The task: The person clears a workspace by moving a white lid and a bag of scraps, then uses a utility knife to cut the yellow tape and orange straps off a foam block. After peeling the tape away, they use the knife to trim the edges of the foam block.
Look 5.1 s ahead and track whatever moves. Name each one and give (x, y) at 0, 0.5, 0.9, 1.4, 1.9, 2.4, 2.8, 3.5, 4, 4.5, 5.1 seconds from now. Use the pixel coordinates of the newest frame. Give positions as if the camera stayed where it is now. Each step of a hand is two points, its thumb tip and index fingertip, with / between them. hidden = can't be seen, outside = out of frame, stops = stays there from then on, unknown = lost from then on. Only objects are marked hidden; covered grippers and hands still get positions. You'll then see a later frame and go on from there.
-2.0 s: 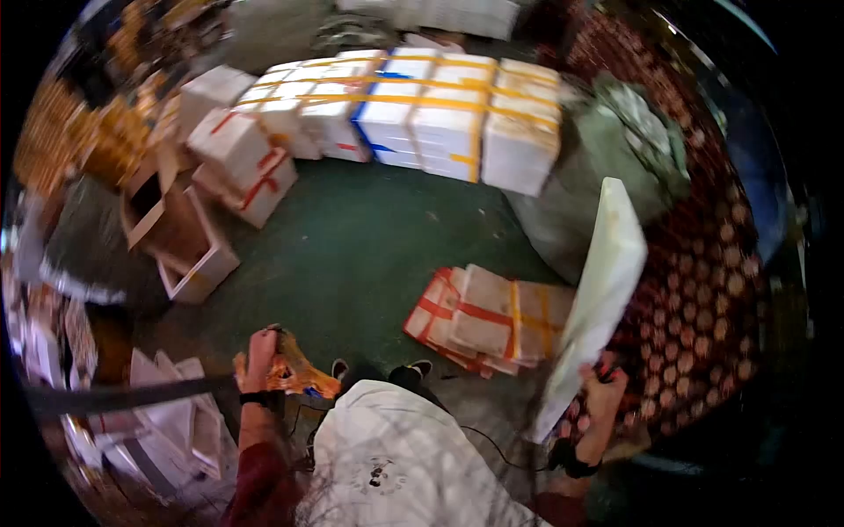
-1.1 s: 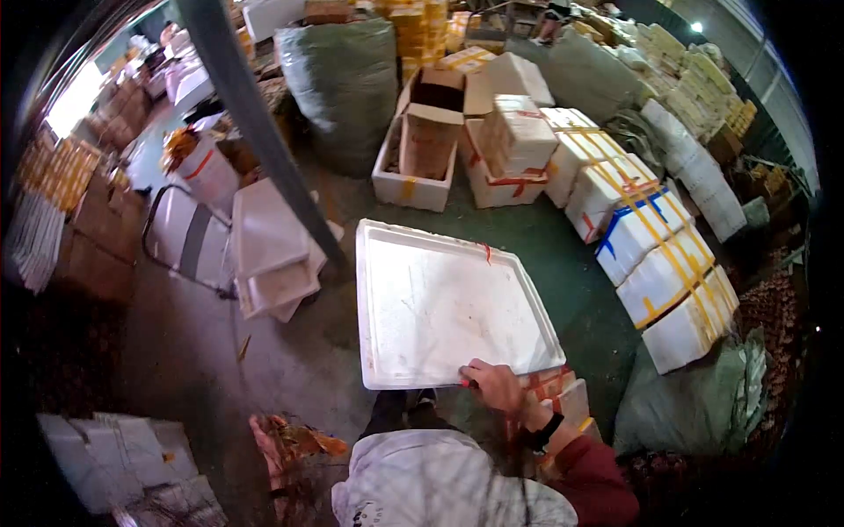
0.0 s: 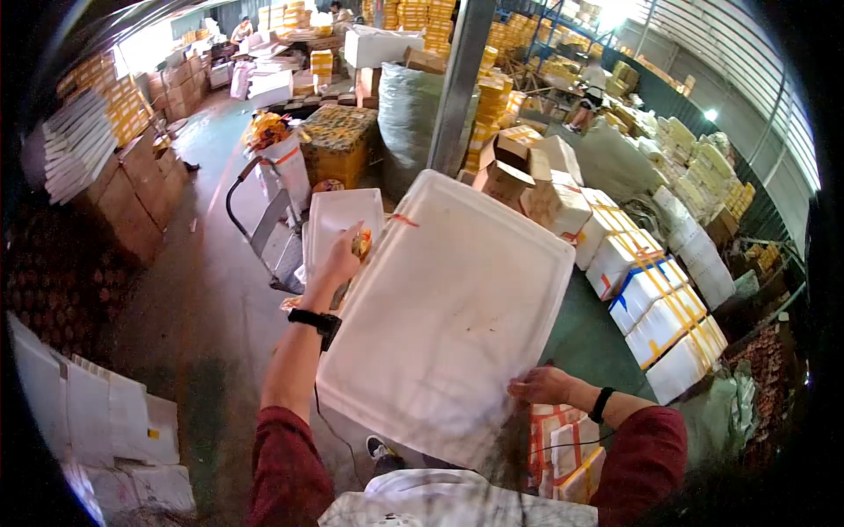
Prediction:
plain white foam lid: (448, 314) (445, 323) (448, 327) (448, 322) (447, 326) (481, 322) (463, 290) (425, 302) (430, 295) (430, 294) (476, 299)
bunch of orange and blue tape scraps: (323, 290) (285, 351) (291, 302) (299, 298) (302, 298) (391, 284) (380, 257) (351, 218) (339, 180) (341, 201) (254, 313)
red and black utility knife: (534, 386) (531, 407) (529, 408) (518, 406) (510, 402) (524, 378) (531, 297) (504, 303) (495, 297) (494, 292) (523, 339)
left hand: (354, 250)/(362, 227) (315, 286)/(323, 278) (340, 267)/(341, 260) (323, 255)/(325, 241) (356, 250)/(355, 244) (406, 256)/(407, 257) (390, 229)/(397, 229) (350, 214)/(357, 211) (375, 186)/(380, 180) (379, 189)/(380, 189) (210, 305)/(211, 308)
right hand: (525, 394)/(514, 388) (534, 396)/(521, 393) (535, 399)/(526, 395) (524, 395)/(514, 391) (516, 390)/(512, 385) (534, 367)/(531, 363) (536, 301)/(519, 281) (492, 291)/(495, 296) (481, 287)/(486, 290) (480, 277)/(488, 287) (514, 324)/(528, 321)

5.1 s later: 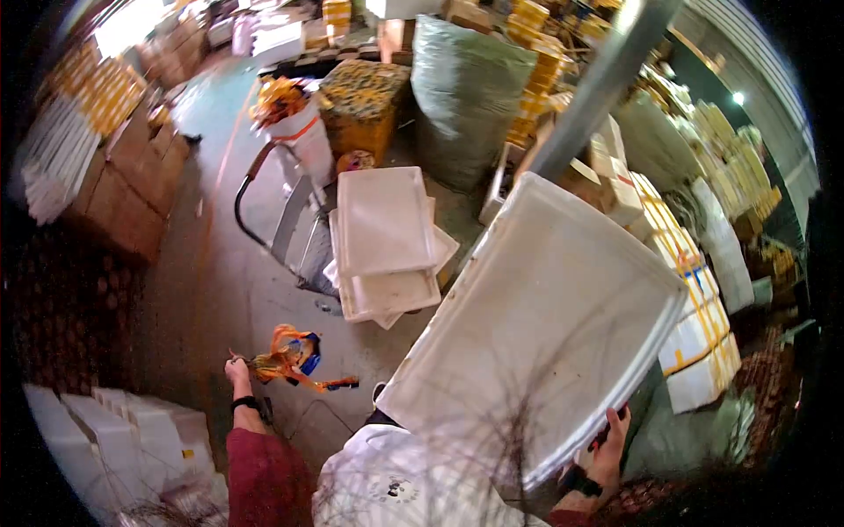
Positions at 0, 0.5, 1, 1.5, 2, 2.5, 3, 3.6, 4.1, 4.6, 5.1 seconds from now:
plain white foam lid: (541, 329) (399, 285) (383, 227) stops
bunch of orange and blue tape scraps: (290, 358) (291, 414) (268, 431) (225, 315) (173, 254) (145, 198) (164, 127) (192, 87) (240, 47) (283, 87) (285, 76)
red and black utility knife: (607, 428) (464, 315) (435, 194) (241, 277) (151, 269) (140, 202) (179, 106) (192, 81) (250, 64) (267, 73) (276, 66)
left hand: (236, 358)/(238, 359) (247, 411)/(252, 412) (231, 447)/(231, 445) (205, 353)/(202, 347) (150, 276)/(151, 271) (123, 219)/(132, 210) (136, 163)/(140, 163) (195, 93)/(203, 82) (232, 40)/(234, 40) (276, 90)/(278, 82) (282, 91)/(288, 87)
right hand: (604, 417)/(611, 403) (440, 307)/(453, 299) (419, 189)/(437, 191) (238, 294)/(247, 287) (151, 280)/(150, 266) (140, 211)/(140, 203) (170, 114)/(175, 111) (192, 77)/(200, 76) (247, 62)/(254, 63) (261, 73)/(265, 76) (274, 66)/(283, 64)

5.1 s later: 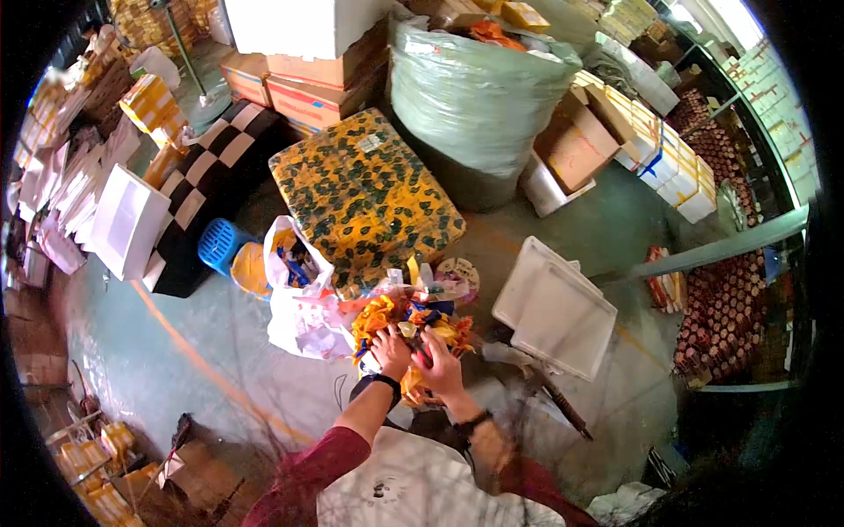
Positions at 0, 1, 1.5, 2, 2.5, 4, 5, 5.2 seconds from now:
bunch of orange and blue tape scraps: (409, 332) (400, 327) (415, 328) (409, 351) hidden hidden hidden hidden
red and black utility knife: (422, 353) (428, 333) (482, 415) (478, 386) (474, 353) (463, 345) (457, 345) (453, 345)
white sack with orange stripe, full of scraps: (411, 345) (411, 345) (411, 345) (413, 349) (414, 339) (401, 332) (398, 332) (391, 329)
left hand: (402, 343)/(390, 327) (388, 342)/(392, 323) (410, 333)/(412, 313) (407, 351)/(399, 341) (409, 344)/(403, 337) (395, 319)/(385, 314) (418, 352)/(421, 338) (424, 353)/(422, 340)
right hand: (417, 355)/(426, 335) (414, 335)/(425, 333) (471, 412)/(475, 413) (464, 391)/(479, 385) (465, 355)/(472, 354) (457, 344)/(465, 344) (449, 346)/(456, 346) (446, 344)/(453, 344)

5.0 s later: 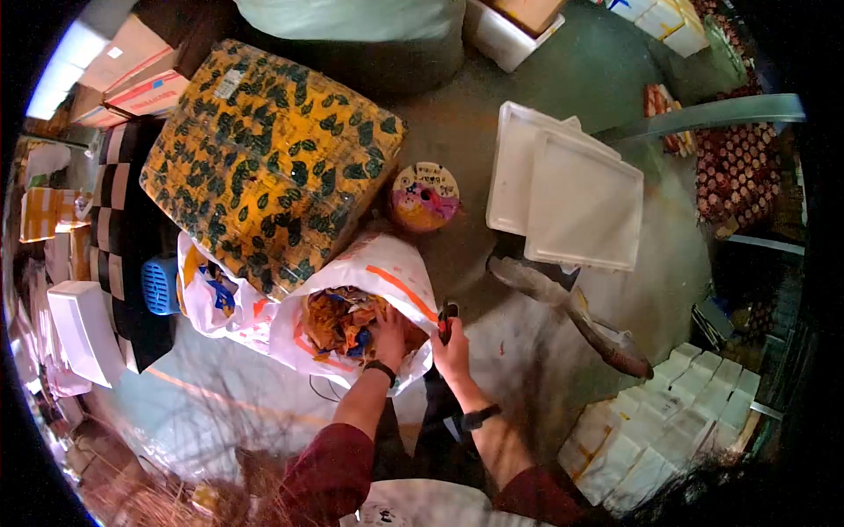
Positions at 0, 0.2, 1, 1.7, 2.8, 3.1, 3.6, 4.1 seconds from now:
red and black utility knife: (444, 324) (438, 327) (440, 348) (441, 348) hidden hidden hidden hidden
white sack with orange stripe, full of scraps: (365, 314) (358, 307) (353, 333) (352, 342) (387, 327) (387, 327) hidden hidden
left hand: (400, 330)/(397, 309) (412, 322)/(403, 304) (368, 330)/(369, 320) (245, 361)/(264, 352) (605, 450)/(601, 448) (671, 422)/(667, 419) (724, 327)/(719, 329) (698, 258)/(695, 265)
right hand: (432, 331)/(443, 326) (427, 330)/(438, 324) (431, 350)/(442, 342) (434, 353)/(445, 346) (567, 472)/(562, 476) (608, 443)/(603, 448) (677, 391)/(675, 395) (712, 307)/(709, 310)

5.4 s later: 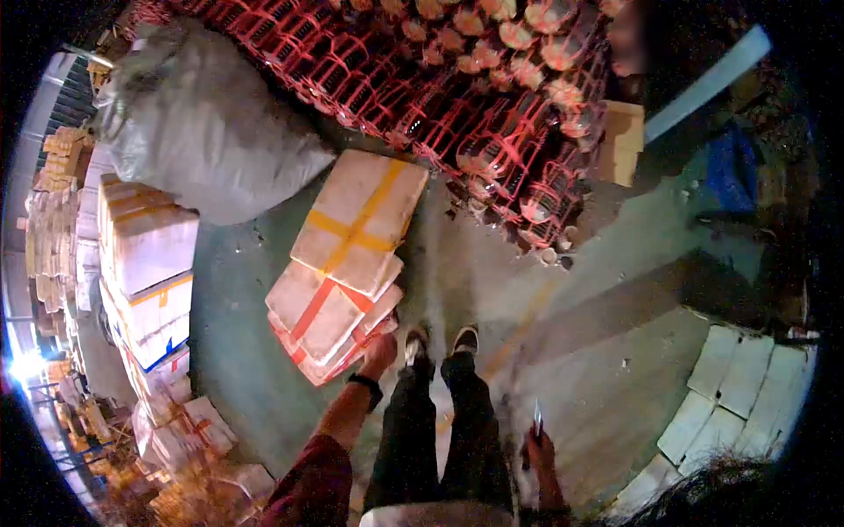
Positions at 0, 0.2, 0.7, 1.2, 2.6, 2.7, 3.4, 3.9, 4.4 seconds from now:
red and black utility knife: (537, 428) (527, 432) (524, 376) (491, 350) outside outside outside hidden outside
foam lid with yellow tape cross: (359, 221) (359, 221) (373, 211) (433, 317) (286, 456) (301, 451) (262, 398) (226, 457) (244, 467)
left hand: (395, 345)/(391, 341) (398, 271)/(395, 257) (364, 238)/(362, 237) (404, 393)/(400, 397) outside/(206, 520) outside outside/(264, 521) outside/(252, 526) outside
right hand: (527, 431)/(526, 437) (513, 407)/(512, 409) (495, 355)/(502, 354) (437, 377)/(516, 333) outside outside outside unknown

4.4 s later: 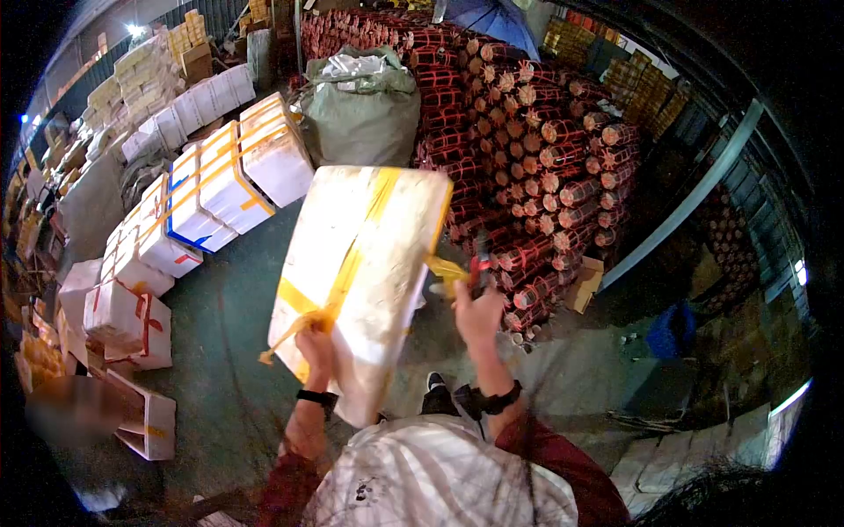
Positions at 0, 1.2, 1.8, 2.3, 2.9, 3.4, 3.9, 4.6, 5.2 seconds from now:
red and black utility knife: (477, 266) (542, 296) (587, 297) (501, 314) (392, 351) (382, 328) (383, 329) (387, 344) (395, 366)
foam lid with yellow tape cross: (359, 283) (382, 387) (403, 388) (381, 382) (371, 378) (361, 362) (363, 361) (370, 364) (378, 376)
left hand: (318, 323)/(322, 320) (340, 409)/(338, 410) (361, 438)/(358, 409) (354, 413)/(349, 385) (345, 394)/(343, 367) (348, 365)/(347, 352) (346, 362)/(346, 354) (350, 369)/(337, 345) (331, 355)/(333, 363)
right hand: (456, 284)/(464, 289) (531, 283)/(533, 281) (583, 280)/(582, 280) (475, 327)/(481, 316) (396, 362)/(397, 345) (384, 347)/(389, 327) (384, 348)/(391, 331) (388, 358)/(394, 343) (397, 373)/(399, 360)

